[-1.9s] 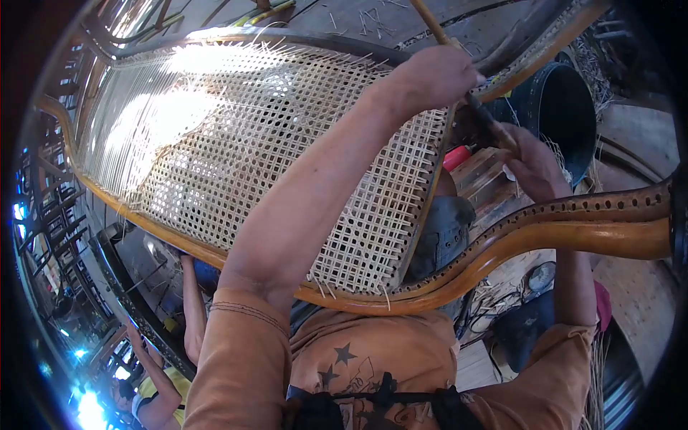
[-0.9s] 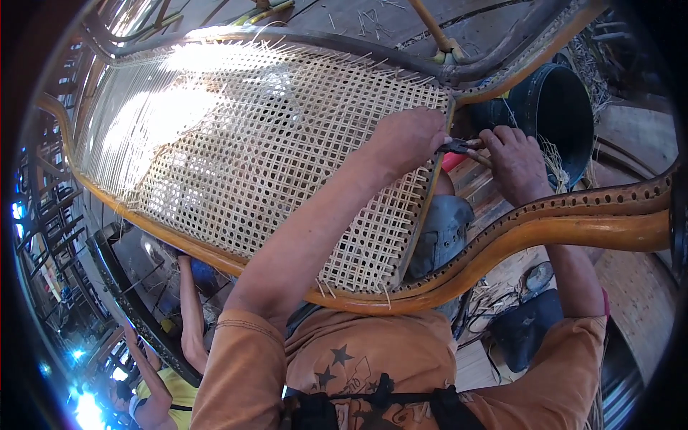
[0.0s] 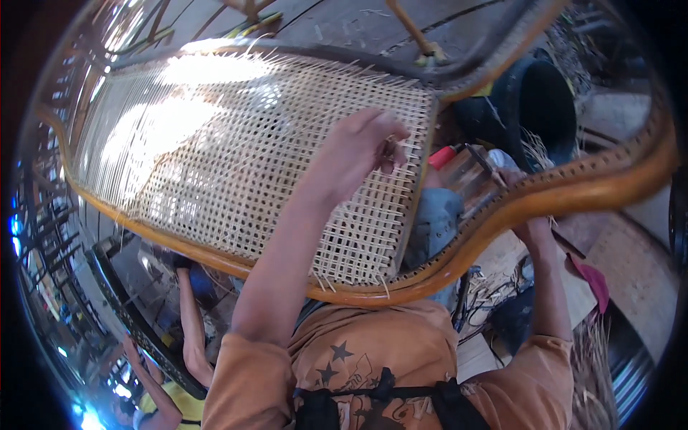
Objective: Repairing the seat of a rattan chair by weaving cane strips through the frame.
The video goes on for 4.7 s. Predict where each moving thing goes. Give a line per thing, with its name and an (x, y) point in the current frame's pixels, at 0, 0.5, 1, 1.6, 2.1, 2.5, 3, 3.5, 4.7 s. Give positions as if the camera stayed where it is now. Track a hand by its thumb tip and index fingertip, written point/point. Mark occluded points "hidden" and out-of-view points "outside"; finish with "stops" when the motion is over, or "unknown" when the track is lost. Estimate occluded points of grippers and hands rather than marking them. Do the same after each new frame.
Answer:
rattan chair with woven cane panel: (274, 167) (274, 167) (274, 167) (274, 167) (244, 159) (235, 164) (219, 170) (222, 152) (246, 150)
pliers: (486, 167) (510, 263) (495, 264) (502, 265) (508, 267) stops
left hand: (394, 124)/(397, 135) (500, 298)/(495, 290) (482, 387)/(478, 371) outside (413, 196)/(398, 158) (431, 165)/(414, 132) (436, 161)/(418, 123) (431, 161)/(409, 129) (327, 299)/(319, 289)
right hand: (500, 198)/(496, 177) (499, 288)/(507, 274) (484, 278)/(504, 272) (501, 238)/(511, 221) (538, 237)/(502, 179) (527, 241)/(498, 187) (510, 234)/(482, 192) (473, 241)/(474, 216) (448, 271)/(435, 263)

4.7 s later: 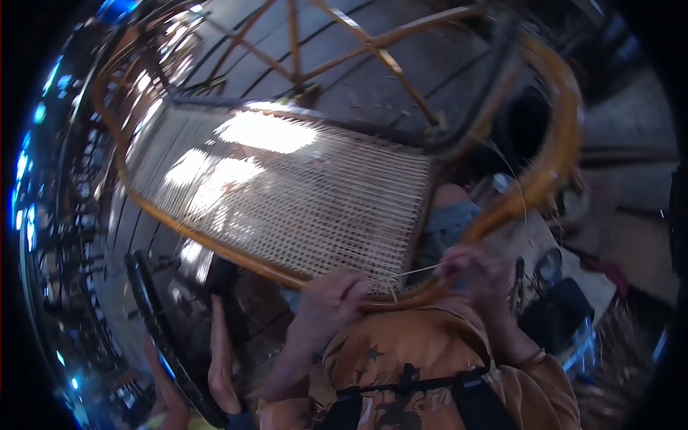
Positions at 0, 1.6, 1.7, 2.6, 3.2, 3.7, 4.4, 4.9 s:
thin cane strip: (417, 270) (456, 298) (593, 289) (504, 362) (474, 321) (421, 254) (411, 223) (405, 205)
small dark-handled metal weaving tool: hidden hidden hidden hidden hidden (415, 274) (400, 234) (391, 210)
left hand: (365, 286)/(359, 282) (329, 299)/(327, 296) (351, 300)/(350, 297) (397, 309)/(395, 307) (455, 323)/(456, 314) (428, 272)/(430, 261) (376, 286)/(376, 277) (396, 210)/(388, 214)
right hand: (449, 253)/(441, 251) (608, 256)/(607, 251) (650, 275)/(651, 269) (485, 319)/(489, 317) (496, 353)/(498, 354) (446, 278)/(438, 276) (529, 260)/(526, 259) (420, 202)/(416, 202)

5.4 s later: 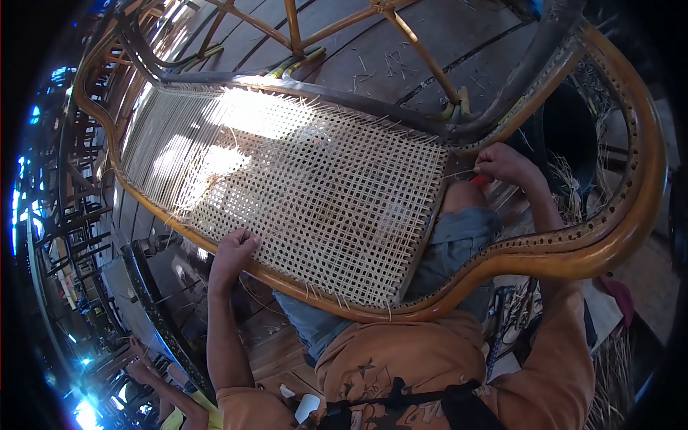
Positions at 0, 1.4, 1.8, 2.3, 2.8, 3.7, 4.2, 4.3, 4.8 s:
thin cane strip: (414, 185) hidden (344, 318) (334, 316) (347, 313) (403, 306) (641, 232) hidden hidden
small dark-handled metal weaving tool: hidden (345, 312) (297, 356) (265, 368) (291, 354) (349, 317) (355, 344) (373, 388) hidden
left hand: (256, 239)/(251, 247) (363, 275)/(364, 276) (312, 339)/(313, 339) (275, 351)/(276, 353) (289, 337)/(290, 338) (360, 322)/(364, 317) (381, 336)/(382, 330) (371, 370)/(391, 358) (288, 392)/(288, 354)
right hand: (475, 169)/(477, 173) (484, 310)/(477, 310) (408, 256)/(402, 254) (417, 248)/(411, 242) (425, 246)/(418, 243) (424, 300)/(414, 294) (641, 262)/(642, 254) (609, 241)/(607, 234) (587, 248)/(583, 254)

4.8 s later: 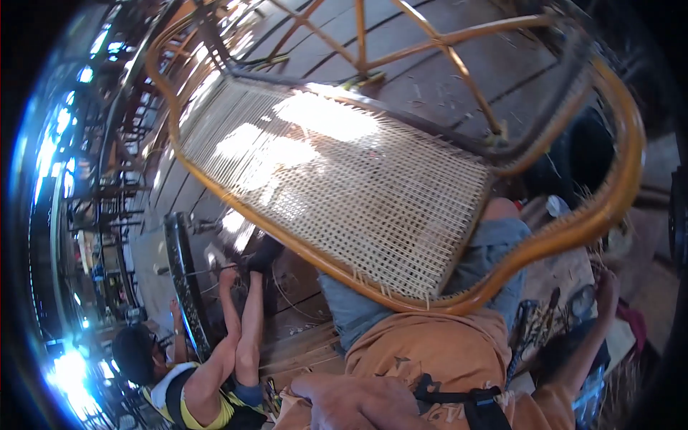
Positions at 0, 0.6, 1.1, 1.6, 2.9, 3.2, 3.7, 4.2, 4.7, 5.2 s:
thin cane strip: hidden (292, 141) (322, 158) (332, 191) (491, 222) (493, 209) (426, 224) (404, 214) (401, 224) (401, 218)
small dark-handled metal weaving tool: hidden hidden (306, 185) (319, 200) hidden hidden (368, 241) (315, 242) (309, 249) (287, 249)
left hand: (345, 326)/(356, 282) (282, 167)/(282, 164) (305, 185)/(308, 183) (315, 203)/(318, 200) (460, 221)/(462, 222) (481, 219)/(471, 215) (373, 245)/(361, 245) (326, 246)/(319, 250) (325, 256)/(317, 264) (297, 253)/(296, 258)
right hand: (604, 268)/(601, 274) (384, 270)/(389, 270) (360, 182)/(359, 185) (337, 171)/(337, 175) (537, 224)/(524, 219) (505, 200)/(495, 206) (479, 196)/(471, 204) (480, 181)/(478, 185) stops

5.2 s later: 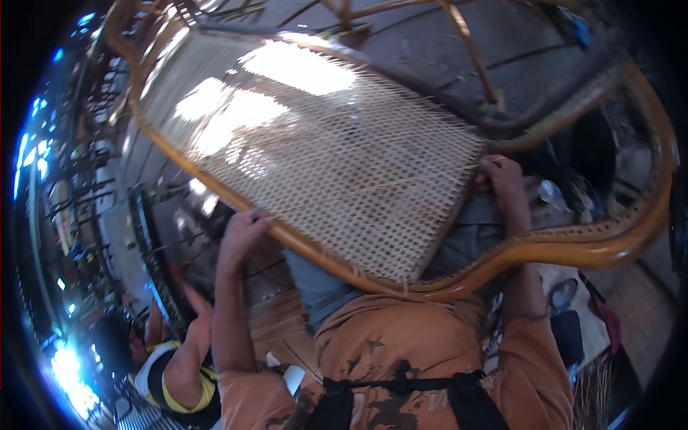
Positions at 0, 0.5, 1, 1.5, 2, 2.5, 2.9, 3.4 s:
thin cane strip: (387, 187) (401, 187) (404, 185) (496, 178) (483, 167) (471, 166) stops
small dark-handled metal weaving tool: (258, 215) (294, 207) (338, 198) (388, 188) (408, 188) (426, 188) (427, 191) (441, 200)
left hand: (269, 220)/(268, 225) (263, 220)/(263, 226) (262, 220)/(262, 226) (389, 197)/(376, 199) (464, 176)/(450, 175) (445, 184)/(436, 183) (447, 186)/(441, 194) (457, 191)/(448, 200)
right hand: (483, 159)/(479, 163) (497, 162)/(490, 170) (495, 160)/(490, 170) (541, 176)/(536, 186) (493, 182)/(490, 179) (484, 163)/(480, 161) (480, 158)/(478, 155) (481, 160)/(478, 154)

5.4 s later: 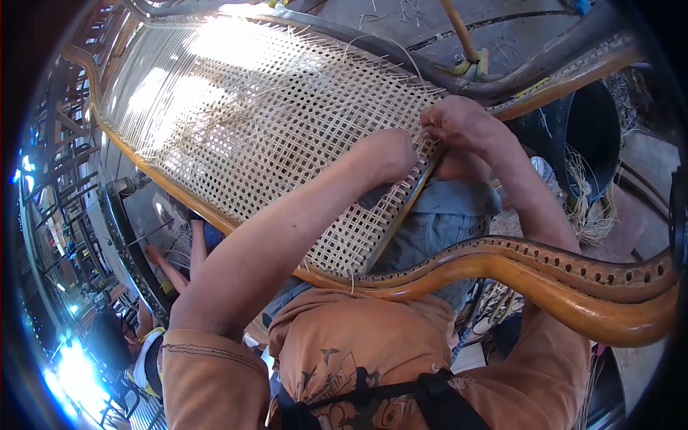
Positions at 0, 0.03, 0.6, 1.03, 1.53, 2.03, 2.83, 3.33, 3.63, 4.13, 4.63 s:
thin cane strip: (406, 56) (408, 55) (399, 56) (417, 62) (423, 145) (421, 148) (383, 143) (392, 135) (390, 131) (436, 136) (438, 138)
small dark-handled metal weaving tool: (376, 193) (375, 191) (383, 192) (385, 163) (393, 162) (396, 169) (326, 178) (368, 145) (366, 140) (325, 166) (326, 173)
left hand: (410, 163)/(394, 167) (411, 166)/(393, 168) (420, 158)/(408, 164) (375, 164)/(364, 169) (391, 159)/(370, 168) (394, 170)/(370, 177) (319, 180)/(294, 195) (364, 152)/(337, 167) (363, 145)/(334, 161) (323, 170)/(296, 185) (322, 176)/(302, 190)
right hand: (436, 129)/(434, 125) (435, 130)/(432, 126) (425, 138)/(422, 132) (441, 144)/(439, 132) (440, 144)/(440, 134) (433, 136)/(430, 125) (399, 130)/(396, 125) (402, 131)/(405, 133) (399, 129)/(403, 129) (452, 129)/(449, 122) (450, 134)/(454, 132)

